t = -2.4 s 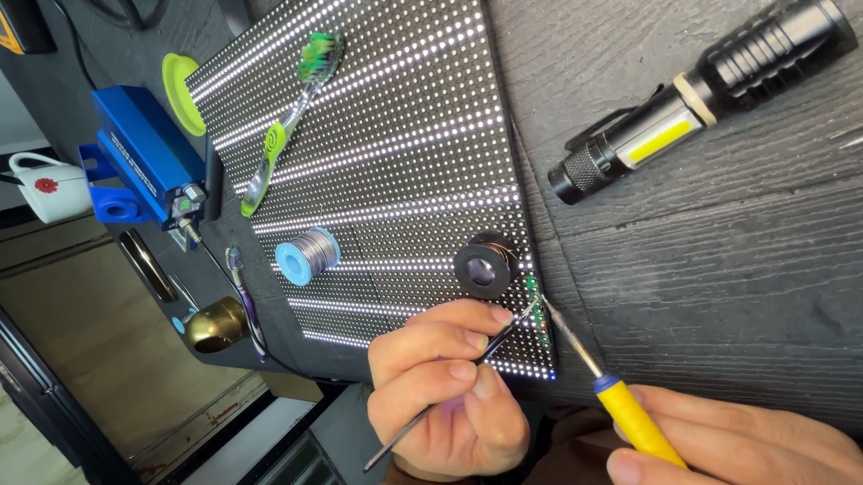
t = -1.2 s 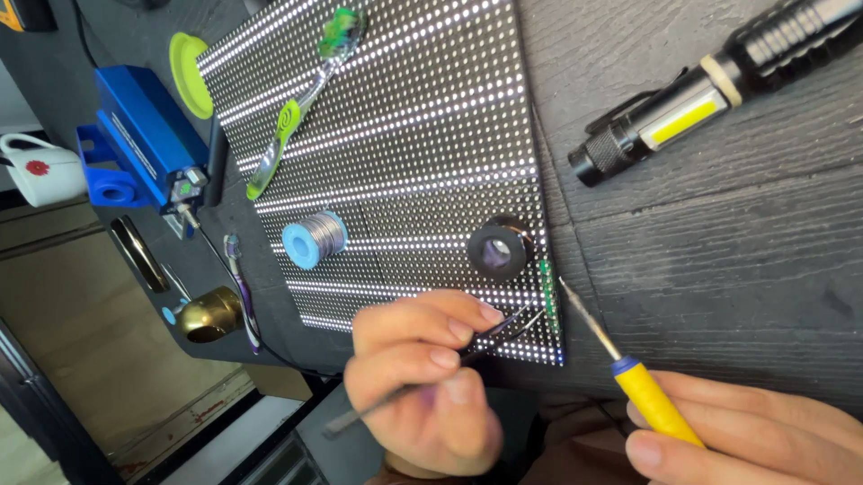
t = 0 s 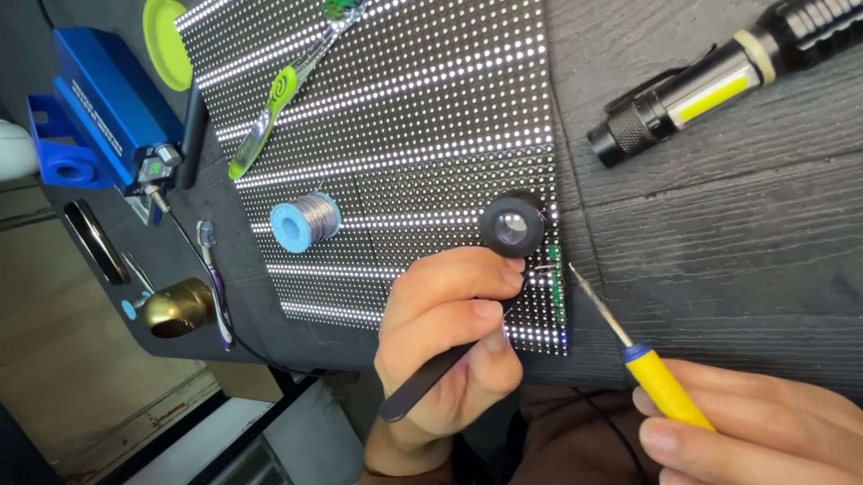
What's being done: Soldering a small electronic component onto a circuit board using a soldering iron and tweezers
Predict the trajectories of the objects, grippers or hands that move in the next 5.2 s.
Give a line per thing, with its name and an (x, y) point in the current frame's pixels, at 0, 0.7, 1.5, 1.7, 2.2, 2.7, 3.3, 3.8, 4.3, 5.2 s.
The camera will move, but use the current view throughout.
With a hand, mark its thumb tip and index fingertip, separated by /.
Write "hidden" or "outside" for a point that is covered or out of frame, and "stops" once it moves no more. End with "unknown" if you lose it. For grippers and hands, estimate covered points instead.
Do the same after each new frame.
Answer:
black curved tweezers: (452, 357) (453, 346) (455, 343) (454, 343) (452, 344) (455, 344) (436, 342) (436, 344) (443, 346) (447, 343)
left hand: (499, 337)/(493, 318) (499, 325)/(491, 311) (498, 325)/(493, 307) (497, 327)/(492, 308) (498, 325)/(493, 307) (498, 325)/(493, 307) (478, 321)/(469, 310) (481, 320)/(469, 312) (488, 327)/(479, 310) (491, 324)/(480, 311)

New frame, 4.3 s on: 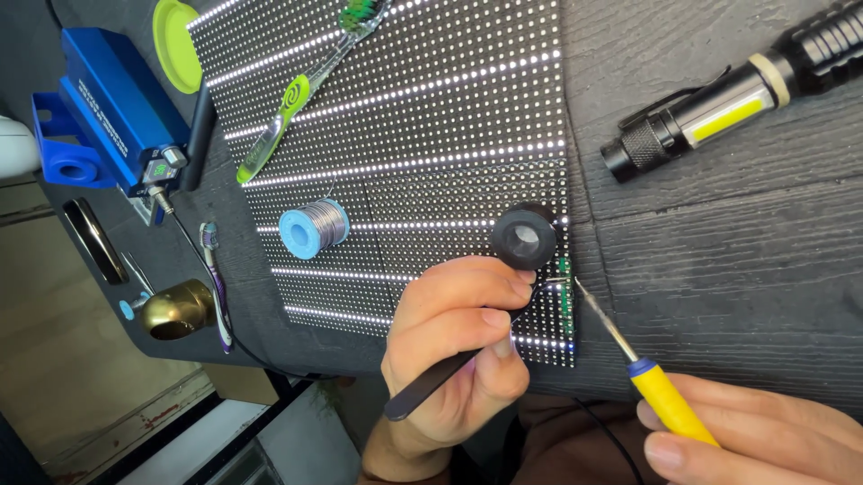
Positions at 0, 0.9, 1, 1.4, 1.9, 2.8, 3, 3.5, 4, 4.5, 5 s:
left hand: (507, 341)/(497, 325) (509, 339)/(498, 326) (512, 339)/(501, 326) (507, 340)/(498, 323) (510, 341)/(501, 324) (510, 342)/(500, 326) (509, 344)/(499, 327) (501, 349)/(490, 331) (499, 362)/(494, 337) (500, 358)/(493, 337) (505, 364)/(500, 339)

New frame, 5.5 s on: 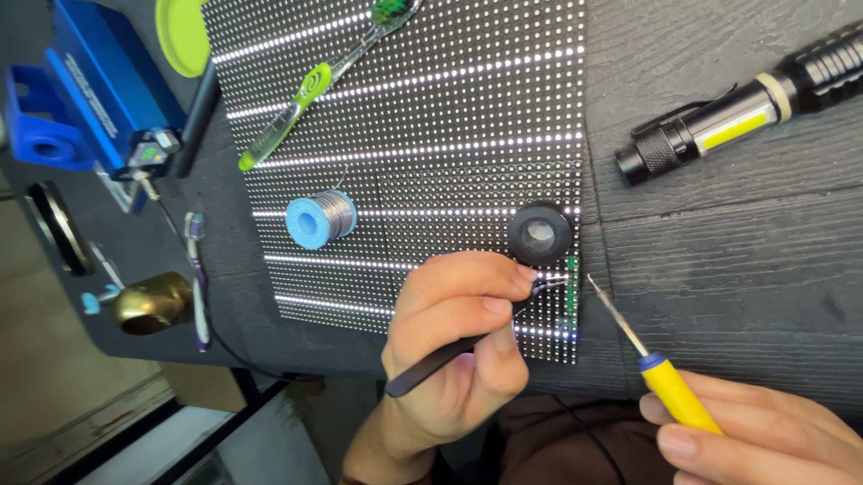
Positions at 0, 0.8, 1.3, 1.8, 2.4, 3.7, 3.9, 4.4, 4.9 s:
yellow and blue soldering iron: (677, 395) (632, 403) (617, 405) (631, 404) (639, 402) (633, 407) (635, 409) (638, 412) (658, 431)
black curved tweezers: (467, 344) (518, 351) (524, 337) (519, 334) (524, 333) (527, 333) (528, 331) (518, 320) (460, 261)
left hand: (507, 324)/(495, 314) (455, 344)/(430, 338) (466, 327)/(447, 324) (475, 337)/(456, 329) (476, 331)/(460, 326) (478, 331)/(461, 330) (478, 334)/(460, 332) (466, 348)/(449, 333) (396, 383)/(390, 328)
right hand: outside/(663, 435) outside outside/(631, 484) outside/(645, 484) outside/(651, 482) outside outside outside outside

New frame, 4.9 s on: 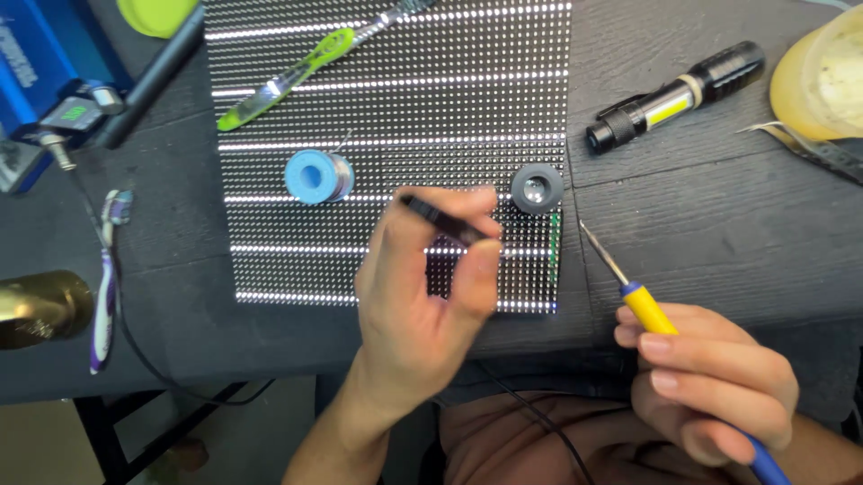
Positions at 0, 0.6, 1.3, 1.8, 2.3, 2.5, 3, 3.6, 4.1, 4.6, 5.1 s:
yellow and blue soldering iron: (655, 318) outside outside outside outside outside outside outside outside outside hidden
black curved tweezers: (452, 225) (418, 133) (401, 154) stops
curved tweezers with perforated handle: (823, 154) (823, 154) (823, 154) (823, 154) (823, 154) (823, 154) (823, 154) (850, 191) (790, 189) (785, 192) (780, 196)
left hand: (486, 247)/(478, 199) (373, 473)/(351, 464) outside outside outside outside outside outside outside (384, 256)/(366, 229) (509, 220)/(542, 188)
right hand: (745, 459)/(671, 381) outside outside outside outside/(607, 398) (718, 455)/(670, 390) outside outside outside (669, 259)/(667, 244) (626, 230)/(599, 209)

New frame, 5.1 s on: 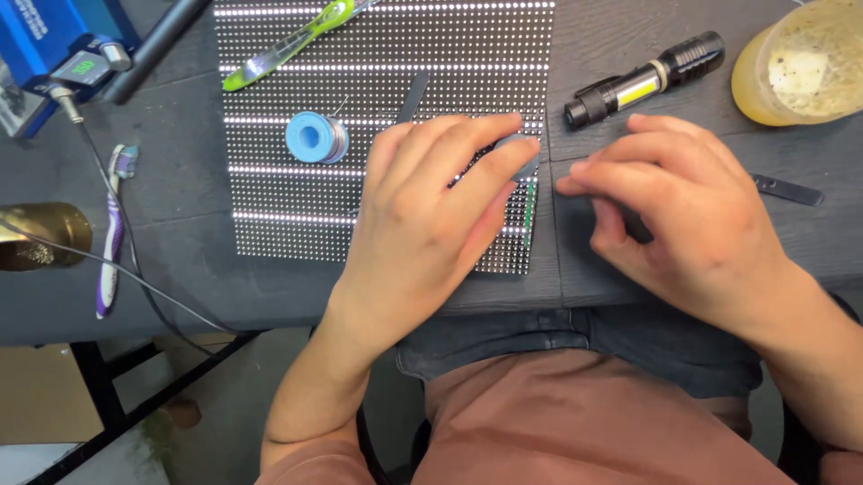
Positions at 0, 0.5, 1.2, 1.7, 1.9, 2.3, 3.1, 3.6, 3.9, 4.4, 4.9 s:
black magnifying loupe: (516, 155) (487, 135) (500, 156) stops
left hand: (502, 176)/(530, 147) (475, 138)/(499, 109) (488, 148)/(501, 130) (487, 146)/(495, 127) (489, 146)/(497, 128) (487, 143)/(494, 130) (487, 146)/(495, 128) (485, 145)/(492, 132) (484, 148)/(492, 130) (481, 145)/(492, 132) (475, 150)/(487, 134)
right hand: (602, 193)/(579, 171) (582, 198)/(560, 166) (577, 195)/(555, 158) (574, 197)/(552, 164) (577, 197)/(550, 164) (572, 193)/(561, 183) (561, 204)/(540, 178) (561, 200)/(540, 174) (560, 196)/(539, 170) (559, 189)/(538, 163) (554, 188)/(534, 163)

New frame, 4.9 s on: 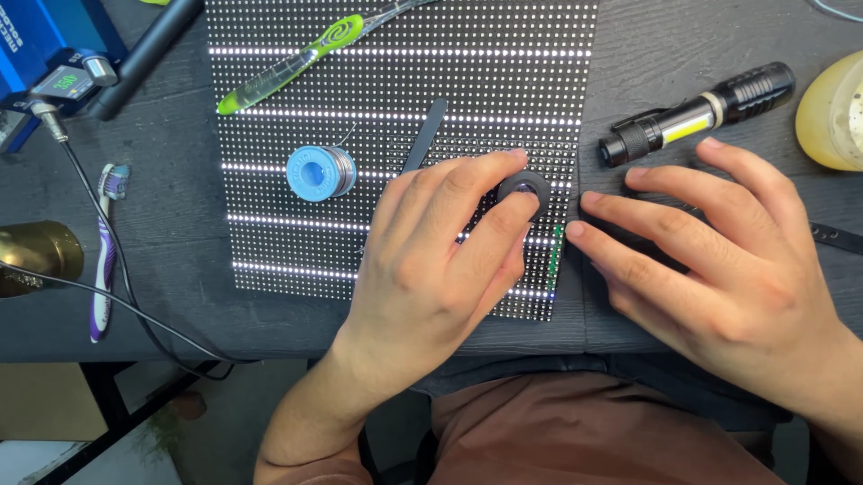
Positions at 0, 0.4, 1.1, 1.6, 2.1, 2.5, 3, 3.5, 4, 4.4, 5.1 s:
black magnifying loupe: (523, 195) (522, 196) (523, 196) (522, 196) (523, 196) (524, 195) (524, 196) (524, 197) (522, 196) (513, 174) (513, 174)
left hand: (509, 217)/(525, 204) (516, 215)/(526, 204) (512, 219)/(528, 205) (515, 217)/(525, 207) (514, 219)/(519, 208) (508, 216)/(516, 210) (510, 216)/(518, 211) (513, 217)/(516, 210) (513, 218)/(521, 212) (503, 238)/(506, 218) outside
right hand: (599, 261)/(576, 229) (602, 261)/(580, 233) (607, 265)/(580, 235) (606, 267)/(579, 237) (602, 273)/(574, 242) (597, 275)/(573, 243) (601, 274)/(575, 247) (600, 274)/(571, 246) (606, 273)/(591, 244) (609, 304)/(603, 267) outside

